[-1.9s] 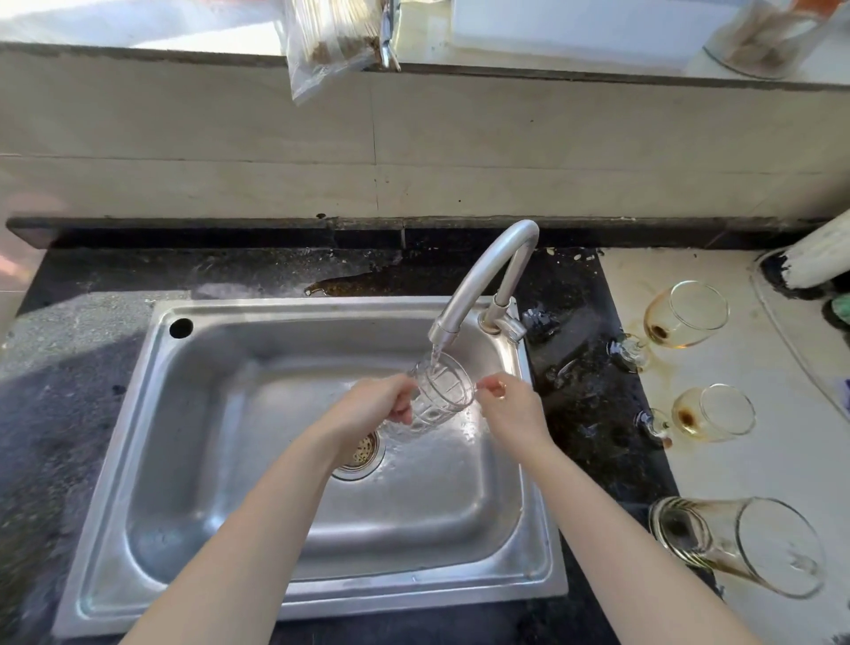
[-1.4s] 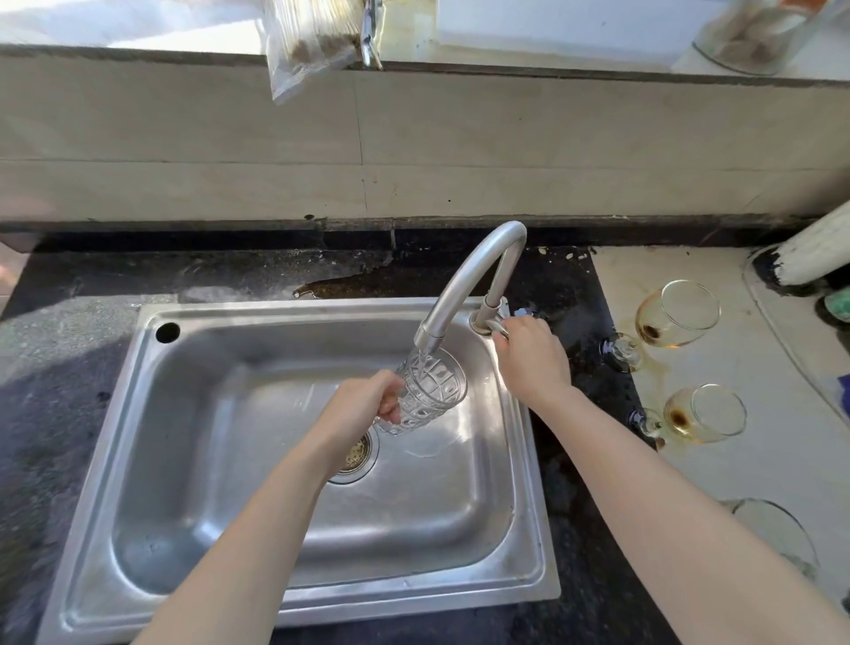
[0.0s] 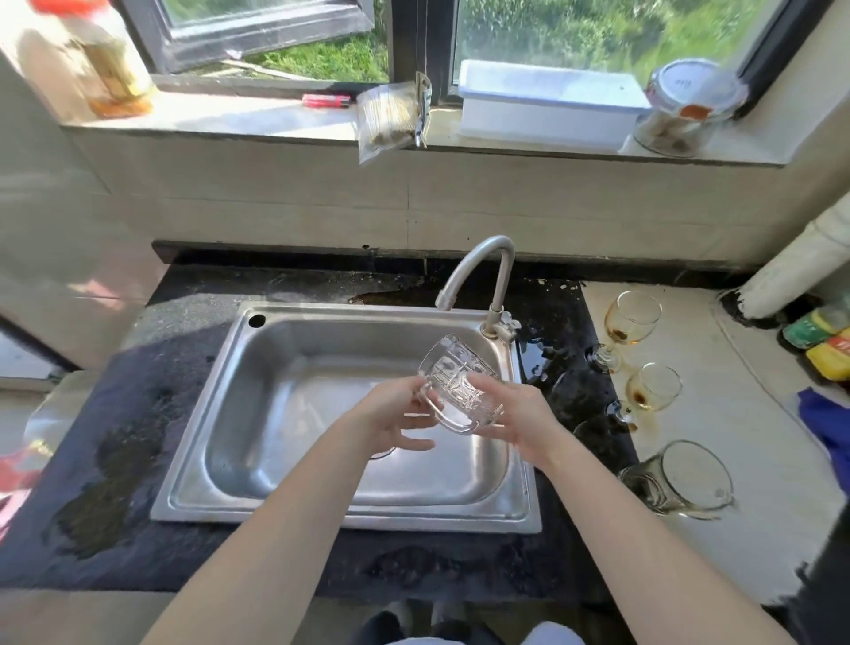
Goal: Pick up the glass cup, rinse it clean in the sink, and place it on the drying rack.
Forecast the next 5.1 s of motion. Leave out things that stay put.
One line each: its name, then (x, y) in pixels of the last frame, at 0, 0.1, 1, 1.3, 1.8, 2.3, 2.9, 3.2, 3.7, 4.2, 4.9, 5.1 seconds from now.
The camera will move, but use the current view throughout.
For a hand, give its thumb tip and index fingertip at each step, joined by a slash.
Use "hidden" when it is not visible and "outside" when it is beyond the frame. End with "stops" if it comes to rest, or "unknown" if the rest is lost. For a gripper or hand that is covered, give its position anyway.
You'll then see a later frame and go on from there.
patterned glass mug: (460, 382) (456, 381) (436, 361) (421, 370) (447, 408) outside hidden hidden hidden hidden hidden hidden
left hand: (429, 384)/(437, 402) (431, 387)/(436, 399) (401, 362)/(409, 369) (396, 374)/(402, 388) (405, 394)/(436, 387) (684, 598)/(732, 609) unknown
right hand: (462, 377)/(465, 388) (453, 373)/(471, 384) (436, 386)/(457, 398) (443, 375)/(449, 404) (469, 417)/(480, 449) outside unknown

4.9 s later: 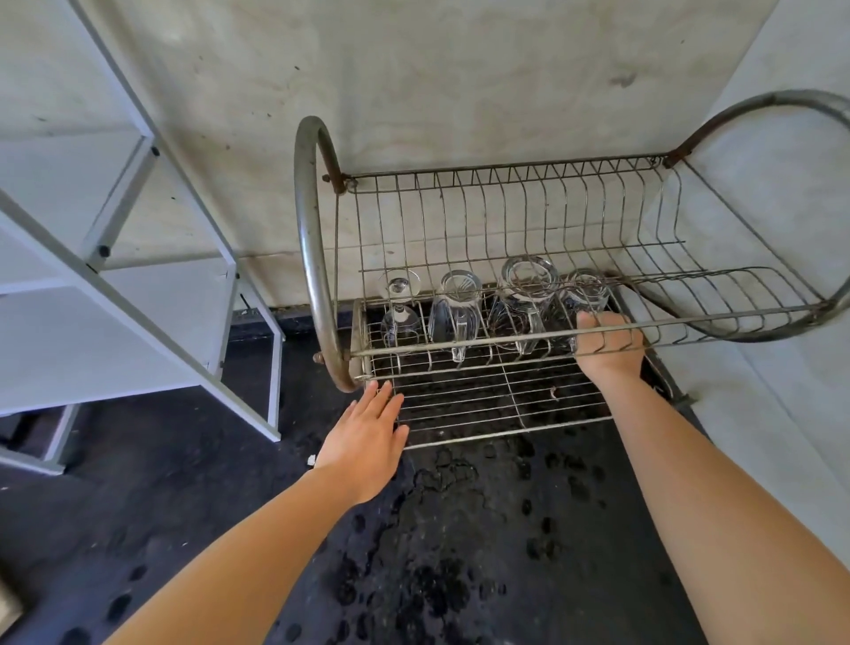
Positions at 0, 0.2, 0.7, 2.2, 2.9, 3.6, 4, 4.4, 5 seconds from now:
right hand: (587, 309)/(591, 330) (586, 318)/(592, 332) (586, 362)/(597, 359) unknown

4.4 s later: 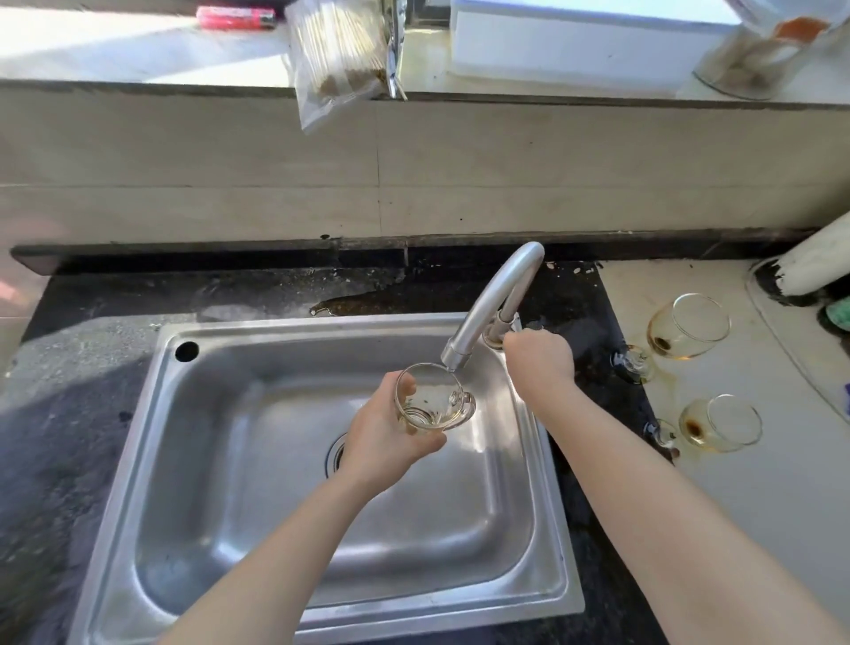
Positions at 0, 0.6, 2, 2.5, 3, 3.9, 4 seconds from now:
tall smooth glass mug: (426, 402) (422, 409) (440, 407) (428, 405) (437, 416) (440, 387) (441, 382)
left hand: (443, 437)/(420, 391) (438, 444)/(415, 397) (443, 428)/(436, 383) (426, 371)/(440, 387) (427, 355)/(447, 385) (448, 350)/(467, 366) (452, 343)/(451, 355)
right hand: (531, 349)/(514, 343) (500, 377)/(491, 361) (469, 385)/(481, 407) (462, 368)/(462, 395) (470, 365)/(468, 392) (476, 356)/(473, 373) (481, 361)/(477, 372)

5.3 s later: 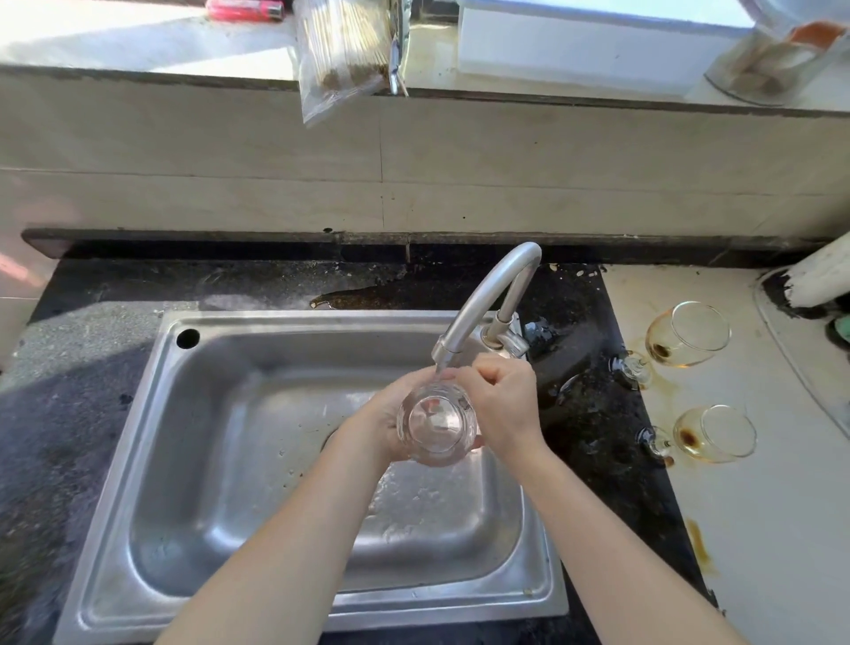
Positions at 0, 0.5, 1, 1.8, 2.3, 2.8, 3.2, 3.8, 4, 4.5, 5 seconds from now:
tall smooth glass mug: (437, 419) (427, 436) (435, 413) (434, 441) (432, 437) (416, 427) (409, 419) (414, 419) (420, 404) (453, 382) (416, 407)
left hand: (465, 382)/(472, 395) (458, 423)/(448, 398) (457, 446)/(439, 372) (400, 458)/(430, 424) (426, 398)/(425, 389) (399, 361)/(420, 405) (386, 357)/(416, 400) (410, 353)/(428, 397) (438, 379)/(440, 394) (439, 335)/(436, 357) (445, 410)/(445, 414)
right hand: (452, 367)/(481, 407) (474, 377)/(461, 409) (470, 392)/(488, 415) (460, 395)/(481, 416) (456, 388)/(470, 402) (440, 362)/(435, 381) (421, 345)/(416, 355) (437, 363)/(432, 364) (465, 386)/(460, 370) (472, 394)/(476, 370) (462, 362)/(447, 367)

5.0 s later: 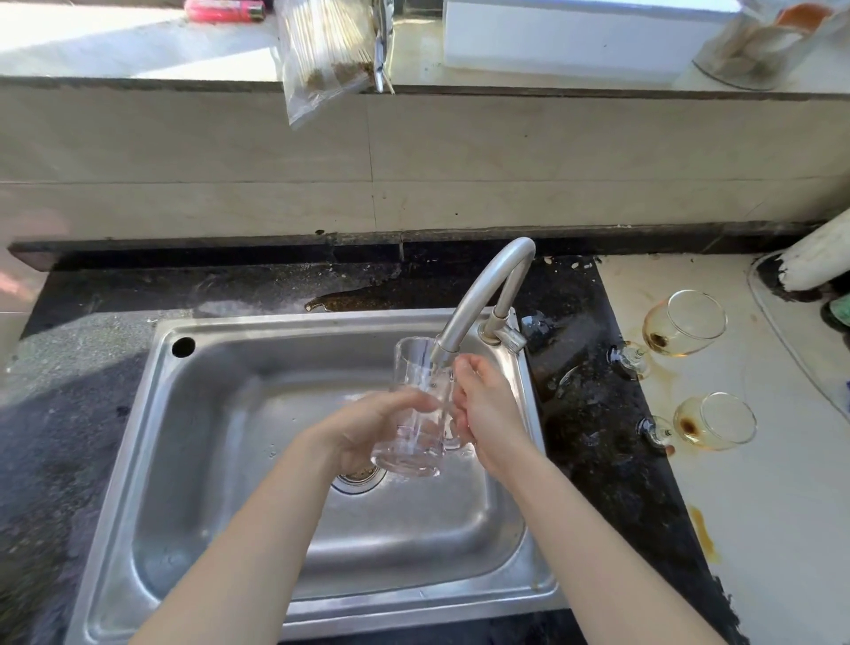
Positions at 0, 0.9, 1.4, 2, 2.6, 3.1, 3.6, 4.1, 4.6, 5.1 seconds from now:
tall smooth glass mug: (416, 407) (420, 422) (426, 469) (474, 515) outside hidden hidden hidden hidden hidden
left hand: (445, 409)/(444, 413) (446, 450)/(415, 413) (446, 425)/(437, 450) (415, 404)/(435, 425) (515, 542)/(526, 546) unknown
right hand: (459, 360)/(445, 366) (517, 329)/(515, 338) (459, 453)/(462, 443) (510, 451)/(523, 484) (629, 631)/outside outside unknown

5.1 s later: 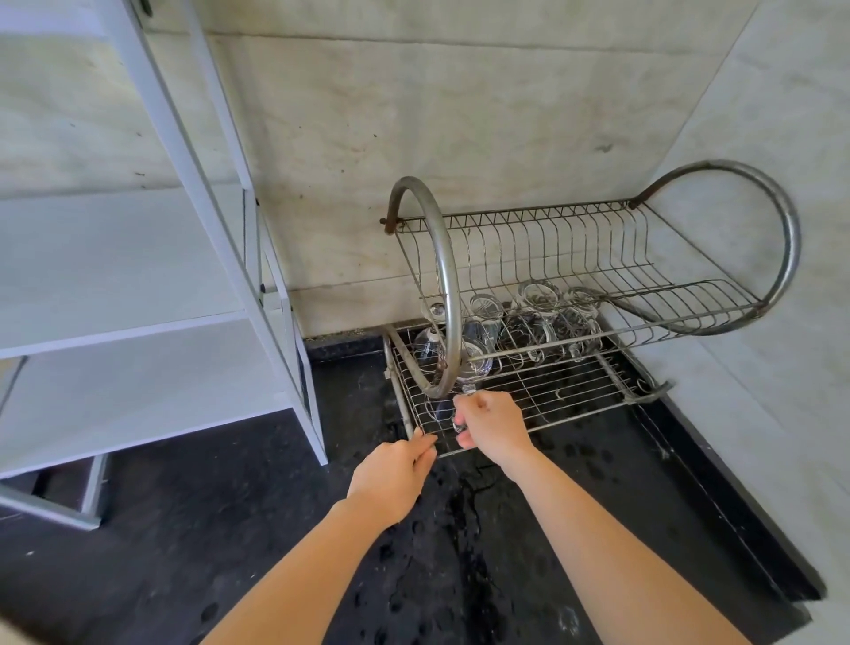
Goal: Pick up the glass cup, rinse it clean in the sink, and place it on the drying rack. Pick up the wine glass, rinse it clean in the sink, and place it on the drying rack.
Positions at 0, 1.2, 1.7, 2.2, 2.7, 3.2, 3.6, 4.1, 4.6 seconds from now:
tall smooth glass mug: (461, 379) outside hidden hidden hidden hidden hidden hidden hidden
left hand: (431, 442)/(436, 426) outside unknown
right hand: (460, 400)/(457, 422) outside unknown

